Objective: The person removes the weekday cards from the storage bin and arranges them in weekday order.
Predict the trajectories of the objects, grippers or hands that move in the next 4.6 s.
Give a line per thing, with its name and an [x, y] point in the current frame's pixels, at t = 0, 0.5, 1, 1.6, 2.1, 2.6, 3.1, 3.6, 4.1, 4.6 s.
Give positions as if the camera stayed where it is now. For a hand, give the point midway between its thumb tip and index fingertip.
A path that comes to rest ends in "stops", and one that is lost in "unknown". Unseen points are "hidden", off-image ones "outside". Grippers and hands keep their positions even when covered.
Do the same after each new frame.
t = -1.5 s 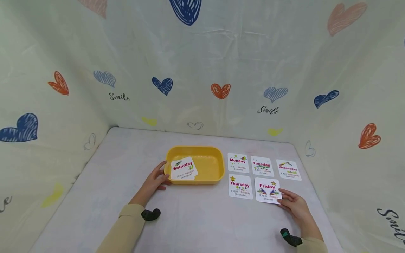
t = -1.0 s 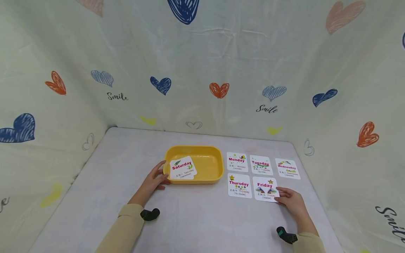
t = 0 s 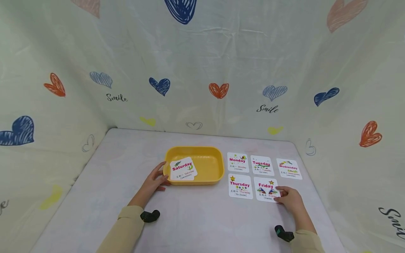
right hand: [276, 197] [277, 197] [277, 197] [278, 195] [257, 187] [228, 181] [210, 177] [197, 173] [191, 170] [189, 170]

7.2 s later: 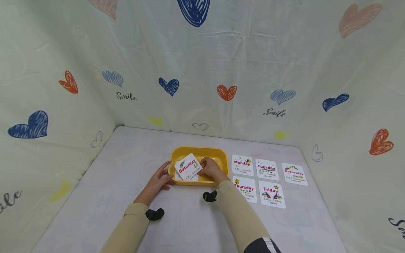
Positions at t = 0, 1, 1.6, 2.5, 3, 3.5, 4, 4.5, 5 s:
Saturday card: [189, 167] [193, 164] [205, 160] [235, 162] [245, 174] [259, 183] [272, 189] [286, 191] [296, 195]
right hand: [196, 170] [202, 164] [213, 165] [244, 171] [254, 183] [267, 189] [279, 196] [293, 199] [305, 203]

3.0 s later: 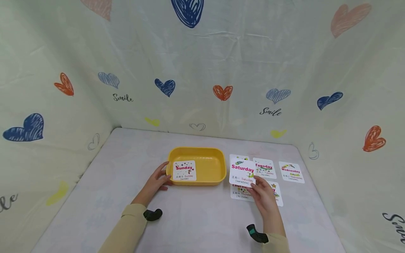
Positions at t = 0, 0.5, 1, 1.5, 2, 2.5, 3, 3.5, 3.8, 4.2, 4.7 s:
Saturday card: [242, 173] [257, 182] [269, 187] [283, 189] [292, 192] [298, 196] stops
right hand: [252, 182] [265, 188] [276, 194] [290, 197] [302, 200] [308, 204] [311, 206] stops

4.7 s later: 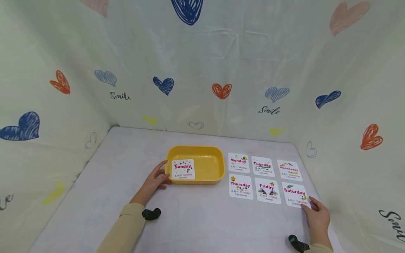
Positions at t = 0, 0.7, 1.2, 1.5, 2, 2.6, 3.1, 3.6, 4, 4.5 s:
right hand: [309, 204] [280, 188] [248, 179] [232, 175] [207, 172] [192, 170] [188, 169] stops

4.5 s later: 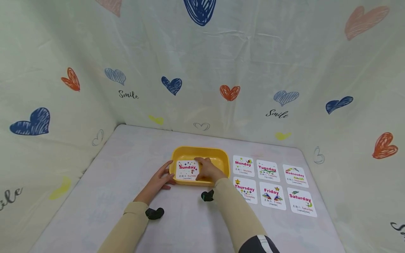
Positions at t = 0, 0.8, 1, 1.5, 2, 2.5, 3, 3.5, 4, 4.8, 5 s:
Sunday card: [188, 170] [189, 171] [188, 170] [189, 170] [190, 170] [195, 166] [204, 167] [214, 168] [225, 174] [239, 199] [243, 204]
right hand: [192, 170] [194, 171] [195, 170] [195, 168] [195, 167] [203, 161] [213, 163] [224, 167] [235, 175] [246, 202] [249, 207]

